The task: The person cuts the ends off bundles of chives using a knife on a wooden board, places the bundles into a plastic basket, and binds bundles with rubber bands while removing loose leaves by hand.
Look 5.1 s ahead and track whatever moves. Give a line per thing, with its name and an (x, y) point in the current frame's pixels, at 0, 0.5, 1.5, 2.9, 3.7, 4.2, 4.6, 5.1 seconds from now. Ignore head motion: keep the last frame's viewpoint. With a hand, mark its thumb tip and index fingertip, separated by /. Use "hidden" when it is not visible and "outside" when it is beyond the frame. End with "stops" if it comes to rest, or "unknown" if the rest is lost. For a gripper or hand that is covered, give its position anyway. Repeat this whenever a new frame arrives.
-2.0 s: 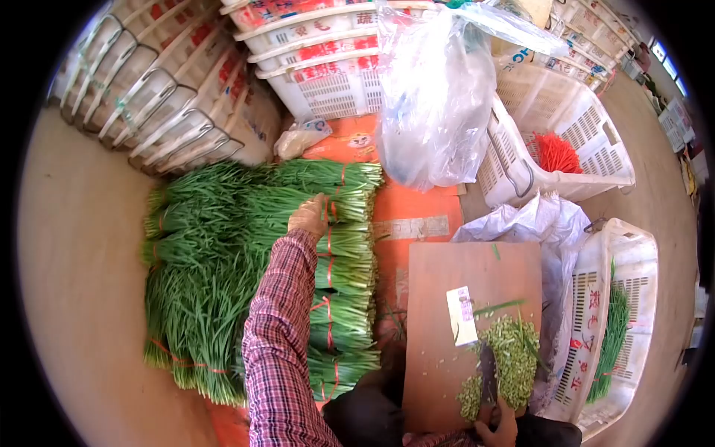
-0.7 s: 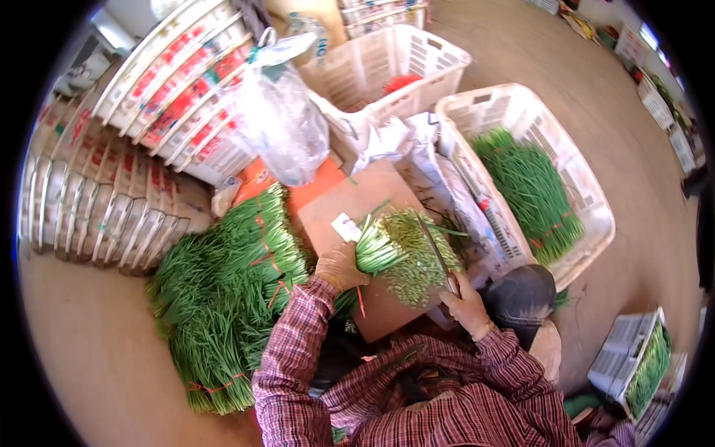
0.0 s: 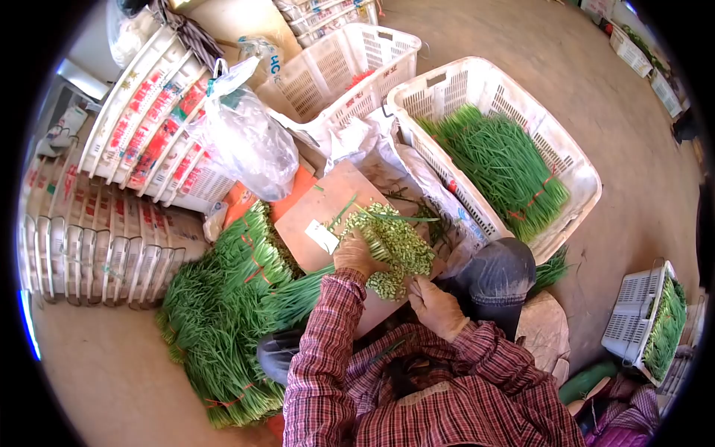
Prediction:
chive bundle with red band: (326, 282) (325, 279) (325, 279) (369, 338) (364, 325) (374, 320) (363, 321) (365, 324)
left hand: (387, 268)/(355, 233) (381, 259)/(358, 238) (377, 256)/(359, 240) (315, 288)/(369, 242) (316, 293)/(360, 248) (332, 287)/(375, 247) (313, 290)/(366, 253) (319, 292)/(358, 249)
right hand: (412, 295)/(416, 277) (406, 291)/(412, 280) (399, 278)/(405, 271) (370, 288)/(381, 197) (380, 288)/(389, 267) (405, 244)/(416, 244) (481, 97)/(487, 97) (376, 266)/(365, 209)

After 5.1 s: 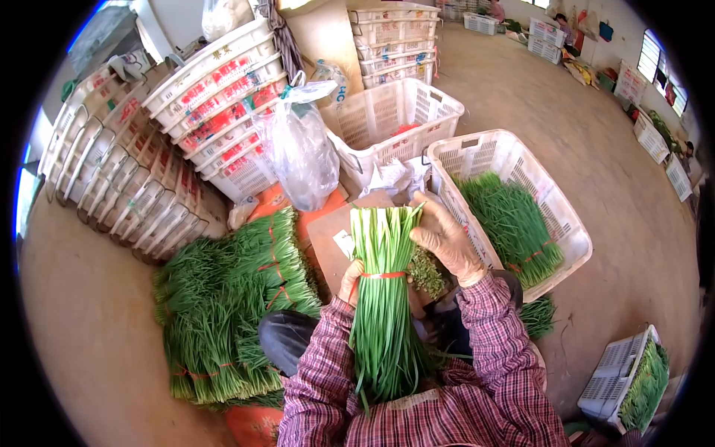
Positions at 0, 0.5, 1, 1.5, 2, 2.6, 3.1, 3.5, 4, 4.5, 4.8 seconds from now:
chive bundle with red band: (383, 298) (380, 300) (394, 283) (386, 255) (380, 230) (390, 234) (396, 238) (400, 239) (404, 240) (404, 242) (390, 241)
left hand: (358, 257)/(392, 240) (354, 262)/(387, 245) (359, 251)/(382, 235) (349, 259)/(392, 256) (391, 265)/(398, 254) (392, 268)/(395, 251) (394, 275)/(403, 260) (396, 277)/(409, 264) (397, 279)/(416, 268) (394, 276)/(409, 268) (389, 270)/(393, 261)
right hand: (415, 233)/(411, 203) (504, 157)/(499, 152) (402, 233)/(388, 199) (403, 305)/(379, 289) (422, 291)/(423, 261) (429, 277)/(438, 254) (436, 225)/(434, 205) (430, 227)/(432, 198) (431, 232)/(433, 210) (451, 207)/(451, 202) (436, 239)/(440, 237)

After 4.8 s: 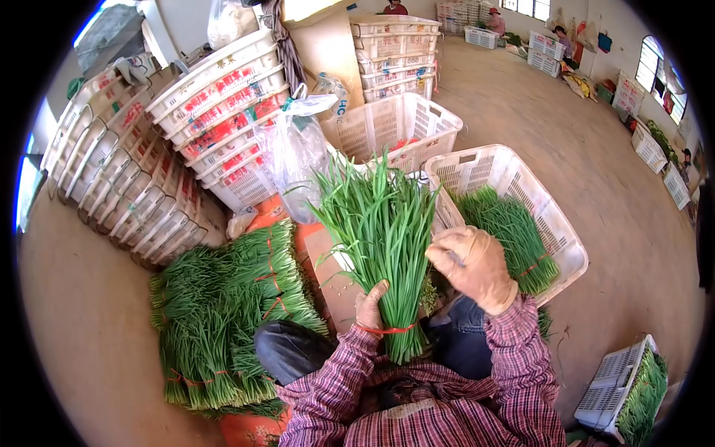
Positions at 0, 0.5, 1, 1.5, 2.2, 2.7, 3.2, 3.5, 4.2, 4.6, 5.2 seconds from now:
chive bundle with red band: (385, 255) (388, 256) (396, 260) (400, 268) (404, 266) (402, 265) (404, 269) (403, 271) (405, 272) (398, 268) (397, 277)
left hand: (385, 283)/(388, 275) (385, 286)/(390, 274) (390, 291)/(402, 279) (394, 295)/(411, 286) (398, 296)/(412, 288) (398, 293)/(408, 284) (394, 295)/(411, 287) (394, 298)/(413, 289) (392, 297)/(409, 289) (386, 288)/(403, 284) (369, 267)/(376, 269)
right hand: (429, 253)/(434, 251) (406, 266)/(404, 251) (416, 255)/(423, 243) (417, 262)/(416, 228) (436, 242)/(439, 234) (432, 239)/(433, 226) (427, 249)/(429, 232) (428, 252)/(429, 241) (447, 238)/(453, 235) (479, 241)/(483, 236) (407, 311)/(398, 307)

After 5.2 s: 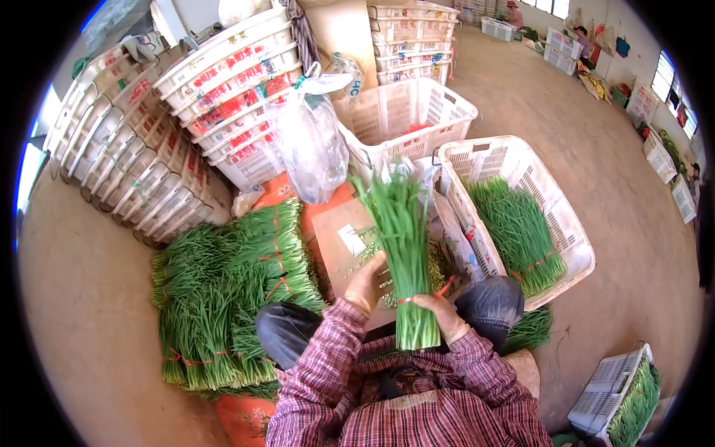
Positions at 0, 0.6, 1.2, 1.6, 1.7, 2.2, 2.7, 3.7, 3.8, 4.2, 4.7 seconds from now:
chive bundle with red band: (408, 263) (400, 279) (390, 256) (387, 257) (384, 257) (385, 261) (389, 248) (396, 250) stops
left hand: (380, 251)/(386, 253) (388, 287)/(410, 282) (398, 280)/(402, 269) (398, 281)/(397, 267) (400, 280)/(397, 267) (394, 274)/(393, 266) (404, 289)/(399, 271) (411, 293)/(404, 274) stops
right hand: (416, 298)/(407, 294) (439, 305)/(402, 313) (419, 275)/(424, 265) (407, 264)/(414, 260) (407, 264)/(414, 259) (427, 289)/(427, 293) (436, 219)/(436, 208) (420, 189)/(422, 195) (419, 191)/(421, 197) (422, 187)/(422, 189) (421, 194)/(423, 201)

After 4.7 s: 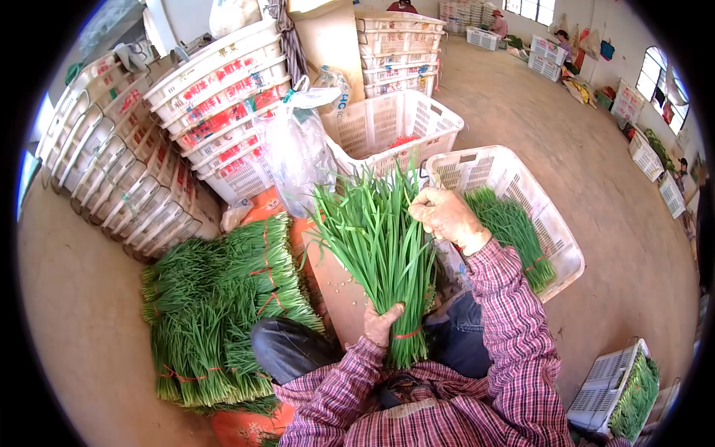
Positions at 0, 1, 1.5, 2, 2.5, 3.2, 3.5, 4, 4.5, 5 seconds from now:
chive bundle with red band: (389, 266) (439, 270) (459, 245) (477, 234) (507, 187) (483, 205) (473, 209) (472, 212) (485, 226) (485, 226)
knife with dark blade: hidden hidden hidden hidden (384, 294) (384, 294) (384, 294) (384, 294) (386, 274) (398, 290)
left hand: (401, 306)/(394, 288) (390, 260)/(405, 263) (396, 269)/(370, 218) (376, 226)/(393, 178) (421, 255)/(407, 236) (407, 276)/(401, 258) (407, 272)/(403, 255) (407, 274)/(402, 258) (406, 272)/(399, 258) (392, 264)/(389, 252)
right hand: (413, 208)/(415, 215) (415, 316)/(399, 292) (413, 266)/(437, 224) (424, 289)/(467, 215) (498, 213)/(514, 186) (476, 213)/(485, 202) (467, 219)/(473, 207) (466, 220)/(475, 208) (489, 265)/(499, 251) (480, 255)/(481, 245)

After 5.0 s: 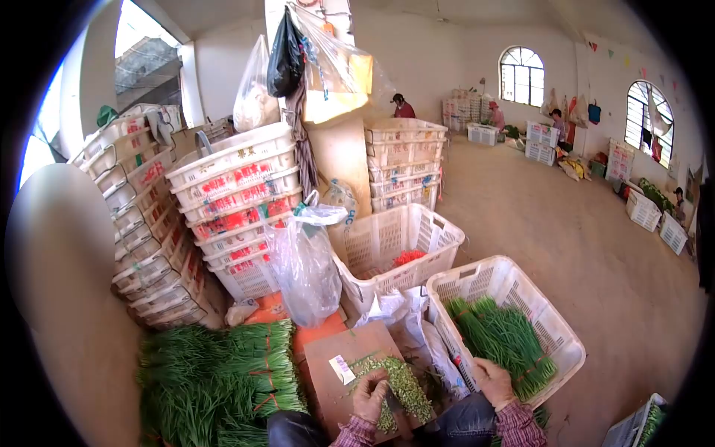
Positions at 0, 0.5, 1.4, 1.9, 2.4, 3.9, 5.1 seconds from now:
chive bundle with red band: (255, 391) (255, 391) (255, 391) (263, 396) (261, 394) (334, 402) (336, 402)
knife with dark blade: (393, 405) (380, 389) (396, 395) (406, 397) (399, 396) (404, 421) hidden
left hand: (387, 384)/(385, 373) (390, 403)/(381, 386) (287, 419)/(275, 404) (278, 401)/(275, 389) (276, 407)/(263, 380) (385, 408)/(369, 386) (384, 405)/(370, 386)
right hand: (473, 372)/(475, 362) (398, 414)/(381, 416) (398, 425)/(400, 416) (403, 423)/(407, 420) (394, 425)/(403, 409) (405, 429)/(415, 410) (396, 417)/(405, 417)

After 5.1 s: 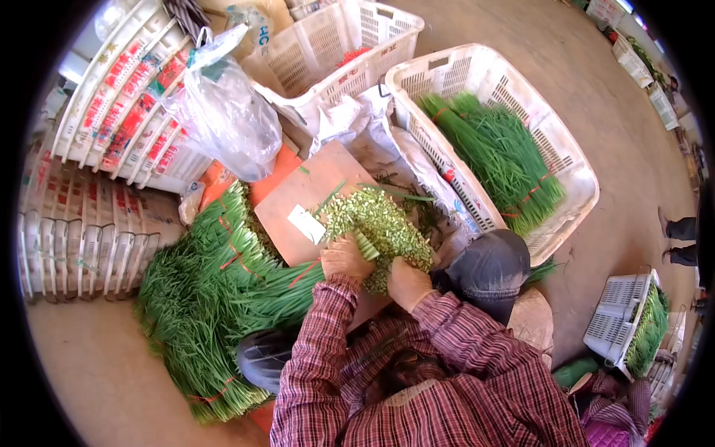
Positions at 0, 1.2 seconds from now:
chive bundle with red band: (313, 279) (329, 356)
left hand: (372, 262)/(347, 240) (253, 315)/(302, 219)
right hand: (391, 275)/(401, 272) (380, 341)/(367, 263)

